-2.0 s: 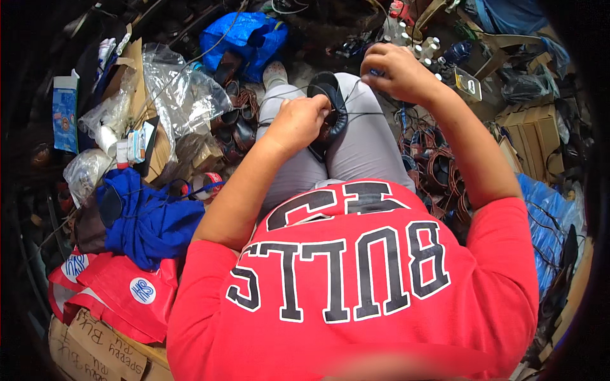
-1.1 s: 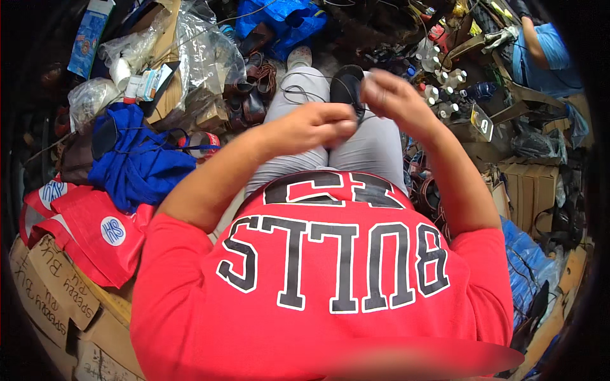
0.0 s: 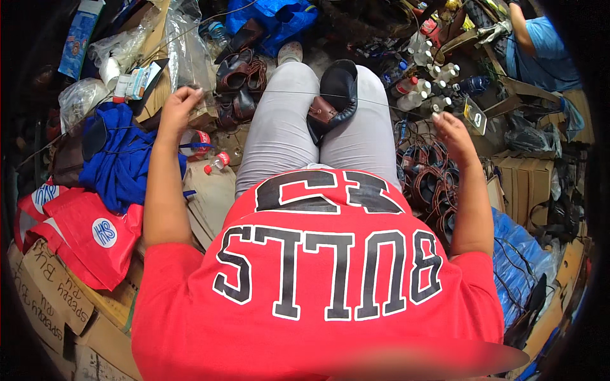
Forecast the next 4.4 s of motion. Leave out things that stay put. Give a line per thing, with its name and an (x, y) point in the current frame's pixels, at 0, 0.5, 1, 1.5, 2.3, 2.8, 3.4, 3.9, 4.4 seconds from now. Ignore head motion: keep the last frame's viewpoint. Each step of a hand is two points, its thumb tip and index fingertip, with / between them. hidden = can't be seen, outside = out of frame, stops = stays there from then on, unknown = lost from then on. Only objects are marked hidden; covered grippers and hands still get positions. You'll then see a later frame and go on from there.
black and brown leather shoe upper: (335, 97) (335, 105) (336, 104) (332, 106) (334, 98) (334, 98) (346, 101) (348, 111) (340, 107)
black stitching thread: (374, 102) (372, 103) (367, 104) (367, 101) (367, 95) (374, 106) (379, 129) (283, 80) (371, 119)
left hand: (206, 87)/(205, 93) (347, 95)/(349, 76) (347, 100)/(354, 92) (337, 102)/(349, 92) (291, 49)/(293, 70) (262, 53)/(267, 65) (340, 129)/(342, 114) (361, 101)/(361, 84) (354, 100)/(362, 93)
right hand: (433, 115)/(434, 123) (375, 94)/(370, 88) (370, 107)/(363, 101) (364, 103)/(362, 104) (415, 73)/(398, 77) (413, 130)/(412, 117) (358, 95)/(373, 91) (366, 121)/(374, 129) (384, 119)/(376, 110)

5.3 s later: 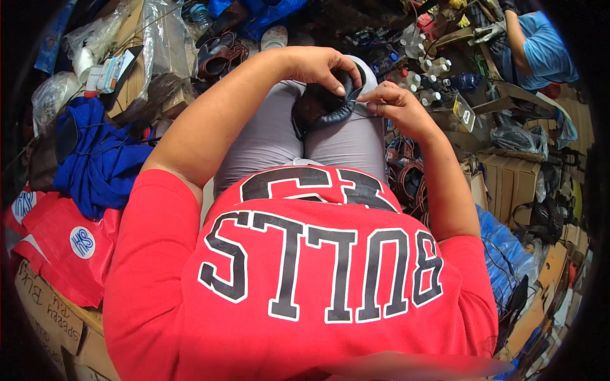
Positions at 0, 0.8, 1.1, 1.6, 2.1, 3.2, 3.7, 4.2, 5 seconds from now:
black and brown leather shoe upper: (327, 102) (331, 92) (331, 92) (332, 91) (332, 98) (330, 96) (330, 93) (324, 94) (324, 94)
black stitching thread: (363, 114) (253, 76) (252, 80) (363, 112) (362, 109) (351, 104) (357, 97) (361, 98) (369, 107)
metal sewing needle: (359, 102) (346, 99) (341, 98) (347, 98) hidden (361, 97) hidden hidden hidden
left hand: (344, 94)/(356, 88) (305, 100)/(322, 91) (310, 100)/(320, 93) (317, 98)/(328, 91) (327, 97)/(334, 91) (325, 94)/(325, 93) (321, 95)/(325, 92) (249, 91)/(249, 88) unknown
right hand: (368, 108)/(360, 101) (361, 124)/(351, 104) (365, 120)/(352, 103) (376, 108)/(355, 99) (368, 107)/(351, 96) (362, 111)/(365, 112) (378, 90)/(380, 86) (416, 105)/(414, 104) (501, 183)/(503, 179)

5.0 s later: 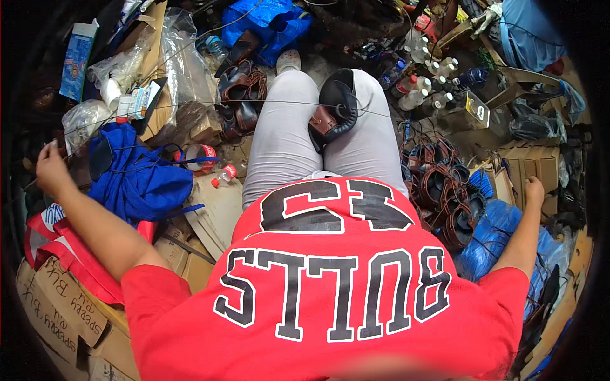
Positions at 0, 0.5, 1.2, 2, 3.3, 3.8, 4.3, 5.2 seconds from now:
black stitching thread: (372, 112) (363, 108) (374, 117) hidden (371, 113) (376, 128) stops
left hand: (52, 137)/(49, 140) (269, 111)/(263, 119) (343, 105)/(342, 86) (344, 116)/(353, 105) (262, 58)/(265, 74) (348, 128)/(339, 114) (333, 119)/(333, 110) (349, 108)/(358, 99)
right hand: (516, 168)/(518, 164) (397, 114)/(402, 122) (371, 103)/(366, 98) (372, 119)/(364, 117) (424, 102)/(417, 116) (349, 92)/(348, 72) (353, 94)/(365, 94) (380, 125)/(373, 117)

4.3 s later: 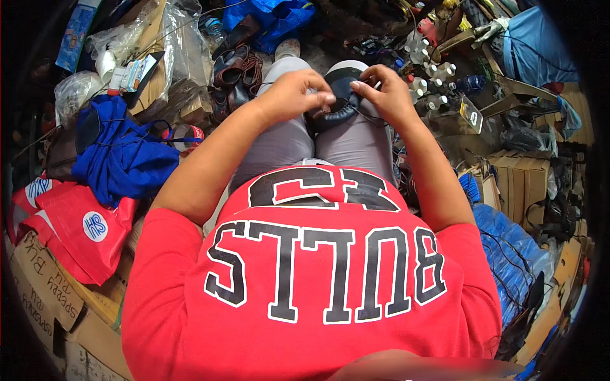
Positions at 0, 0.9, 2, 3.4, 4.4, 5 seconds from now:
black stitching thread: (368, 116) (368, 119) (368, 121) (257, 91) (265, 83) (269, 87)
metal sewing needle: hidden (360, 103) (361, 107) (347, 101) (352, 102) (359, 102)
left hand: (329, 106)/(330, 97) (347, 96)/(357, 89) (346, 101)/(362, 90) (321, 110)/(326, 103) (328, 101)/(338, 95) (337, 103)/(339, 97)
right hand: (353, 84)/(365, 85) (377, 116)/(371, 107) (373, 113)/(363, 105) (364, 128)/(355, 109) (377, 115)/(358, 103) (358, 107)/(354, 100)

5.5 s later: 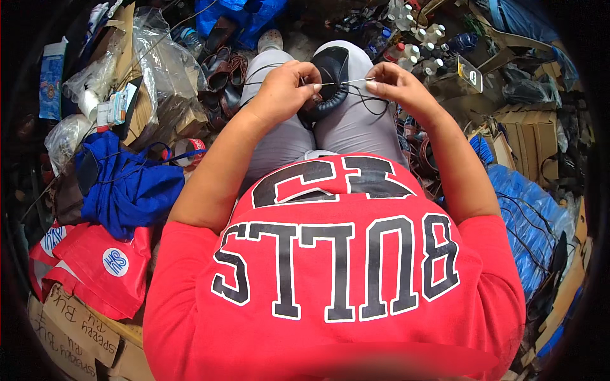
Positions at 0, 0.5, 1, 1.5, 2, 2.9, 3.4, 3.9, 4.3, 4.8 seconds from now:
black and brown leather shoe upper: (328, 84) (331, 82) (323, 83) (320, 103) (320, 103) (320, 103) (320, 103) (323, 96) (326, 99) (327, 91)
black stitching thread: (366, 98) (365, 79) (350, 90) (361, 99) (363, 94) (366, 81) (365, 86) (360, 89) stops
metal sewing needle: (358, 81) (380, 61) hidden hidden hidden hidden (356, 77) (350, 85) hidden hidden
left hand: (316, 85)/(315, 85) (321, 84)/(327, 80) (305, 88)/(307, 84) (330, 73)/(326, 84) (43, 139)/(41, 140) (167, 95)/(169, 94) (340, 83)/(336, 57) (342, 87)/(343, 75) (338, 91)/(347, 81) (326, 80)/(320, 60)
right hand: (367, 93)/(370, 90) (389, 60)/(390, 58) (359, 82)/(354, 81) (356, 23)/(341, 40) (525, 132)/(527, 127) (439, 91)/(433, 93) (368, 76)/(364, 71) (363, 88)/(358, 84) (371, 97)/(361, 95) (363, 85)/(358, 84)

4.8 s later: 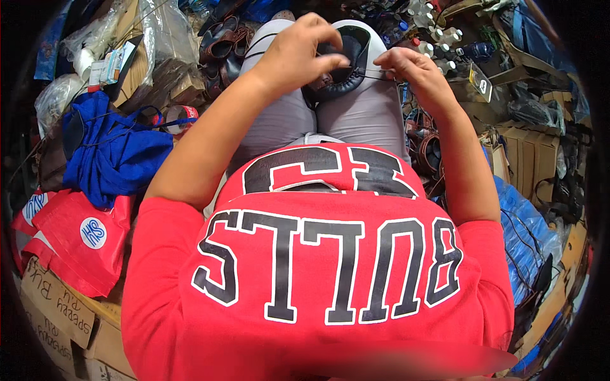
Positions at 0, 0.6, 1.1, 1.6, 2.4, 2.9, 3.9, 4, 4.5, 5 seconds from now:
black stitching thread: (373, 77) (374, 72) (379, 76) (379, 76) (382, 82) (385, 83) (386, 84) (385, 84) (252, 60) (384, 82)
metal sewing needle: hidden hidden hidden hidden hidden (370, 60) hidden hidden (355, 58) (364, 62)
metal sewing needle: hidden hidden hidden hidden hidden hidden hidden hidden (337, 55) (351, 59)
left hand: (340, 58)/(337, 37) outside/(283, 24) (269, 58)/(264, 34) (337, 84)/(339, 67) (362, 53)/(361, 43) (352, 53)/(365, 49) (357, 58)/(369, 50) (352, 52)/(367, 41) (319, 65)/(329, 58) (328, 64)/(342, 55)
right hand: (378, 70)/(372, 68) (424, 39)/(426, 65) (404, 64)/(403, 29) (353, 49)/(367, 50) (427, 71)/(414, 58) (393, 68)/(380, 60) (381, 73)/(372, 62) (378, 73)/(371, 61) (380, 85)/(368, 67) (397, 72)/(371, 61)

